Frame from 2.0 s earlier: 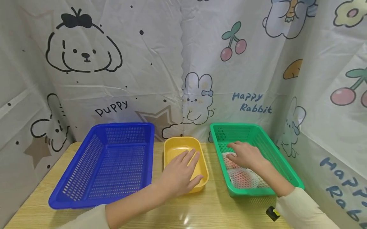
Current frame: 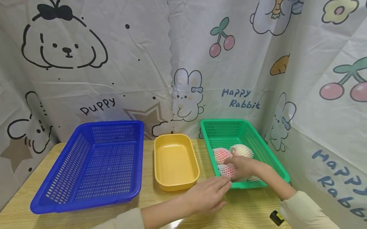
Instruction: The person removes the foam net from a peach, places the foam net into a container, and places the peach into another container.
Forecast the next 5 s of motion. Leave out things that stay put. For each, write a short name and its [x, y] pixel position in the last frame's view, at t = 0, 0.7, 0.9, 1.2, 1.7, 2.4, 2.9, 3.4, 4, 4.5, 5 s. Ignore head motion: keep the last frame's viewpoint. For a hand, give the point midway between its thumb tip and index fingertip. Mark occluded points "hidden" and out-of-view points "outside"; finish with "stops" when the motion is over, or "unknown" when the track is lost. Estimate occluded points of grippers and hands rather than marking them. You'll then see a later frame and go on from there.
red-pink peach: [229, 172] [229, 172] [229, 172] [228, 171] [228, 170] [227, 168] [229, 167] [230, 163] [229, 152] [222, 151] [214, 151]
white foam net: [227, 171] [227, 171] [227, 171] [227, 170] [227, 170] [226, 168] [227, 167] [228, 163] [226, 153] [220, 152] [212, 152]
left hand: [223, 190] [225, 184] [225, 183] [225, 183] [224, 181] [224, 180] [223, 181] [222, 181] [223, 181] [223, 182] [219, 180]
right hand: [221, 169] [220, 171] [220, 170] [219, 171] [218, 171] [216, 169] [219, 167] [222, 160] [220, 151] [214, 150] [206, 151]

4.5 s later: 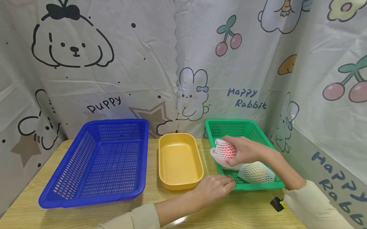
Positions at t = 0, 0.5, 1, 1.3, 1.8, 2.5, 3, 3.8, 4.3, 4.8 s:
red-pink peach: [227, 153] [218, 153] [211, 155] [207, 158] [203, 164] [201, 172] [198, 183] [192, 199] [189, 207] [187, 213]
white foam net: [224, 153] [216, 153] [209, 156] [204, 159] [201, 165] [198, 173] [195, 184] [189, 200] [187, 208] [184, 213]
left hand: [227, 183] [223, 181] [212, 179] [202, 180] [181, 178] [151, 183] [138, 186] [129, 194] [127, 192] [127, 190]
right hand: [218, 150] [210, 151] [202, 153] [198, 157] [195, 161] [193, 169] [190, 179] [185, 197] [184, 204] [182, 209]

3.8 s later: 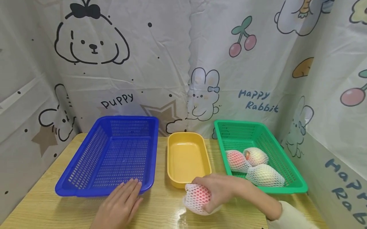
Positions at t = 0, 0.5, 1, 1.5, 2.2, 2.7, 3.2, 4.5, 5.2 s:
red-pink peach: [200, 198] [197, 205] [194, 211] [190, 213] [190, 212] [190, 209] [192, 204] [195, 204] [197, 204]
white foam net: [197, 198] [194, 206] [191, 211] [187, 214] [188, 212] [188, 209] [190, 204] [194, 204] [195, 204]
right hand: [193, 195] [191, 202] [189, 207] [185, 210] [183, 206] [182, 206] [183, 203] [194, 198] [202, 199]

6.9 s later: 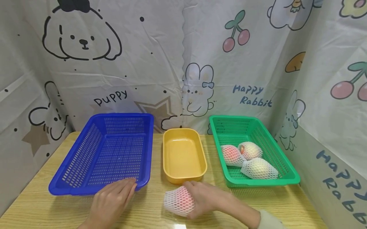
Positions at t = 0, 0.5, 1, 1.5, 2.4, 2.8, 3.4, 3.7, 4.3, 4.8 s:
red-pink peach: [182, 200] [183, 197] [185, 189] [186, 180] [185, 176] [185, 175] [183, 176] [181, 176] [177, 174] [175, 174]
white foam net: [179, 201] [180, 197] [182, 189] [183, 180] [182, 177] [182, 175] [180, 177] [179, 177] [176, 175] [174, 175]
left hand: [133, 180] [133, 180] [134, 181] [134, 180] [161, 173] [165, 172] [167, 173] [170, 171] stops
right hand: [182, 199] [183, 195] [184, 187] [185, 178] [184, 174] [183, 172] [181, 174] [180, 173] [176, 171] [174, 171]

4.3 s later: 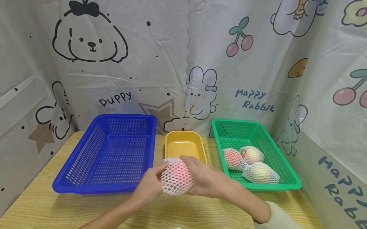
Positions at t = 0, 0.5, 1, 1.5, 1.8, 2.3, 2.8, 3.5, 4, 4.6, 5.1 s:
red-pink peach: [179, 176] [177, 175] [174, 174] [168, 170] [161, 164] [155, 163] [148, 162] [140, 160] [138, 159] [137, 159] [133, 158]
white foam net: [177, 176] [175, 177] [173, 176] [177, 170] [177, 164] [176, 160] [176, 159] [177, 160] [177, 161] [178, 162] [178, 166]
left hand: [171, 171] [169, 171] [165, 170] [165, 165] [162, 160] [155, 158] [147, 157] [139, 154] [138, 153] [136, 152] [133, 152]
right hand: [178, 172] [176, 172] [176, 171] [182, 167] [183, 161] [183, 156] [183, 153] [184, 154] [184, 154] [184, 157] [182, 165]

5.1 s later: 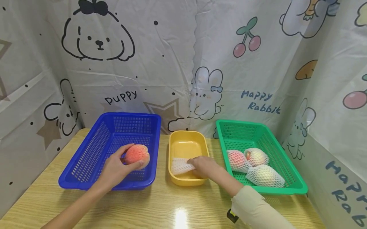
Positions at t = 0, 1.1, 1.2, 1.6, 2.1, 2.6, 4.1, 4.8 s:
red-pink peach: [137, 156] [131, 159] [132, 159] [131, 160] [131, 160] [130, 161] stops
white foam net: [182, 166] [184, 167] [184, 166] [184, 166] [190, 166] stops
left hand: [137, 151] [133, 155] [132, 156] [132, 156] [132, 156] [131, 157] stops
right hand: [185, 165] [181, 167] [181, 166] [182, 161] [169, 156] [155, 165] [145, 168] [145, 168]

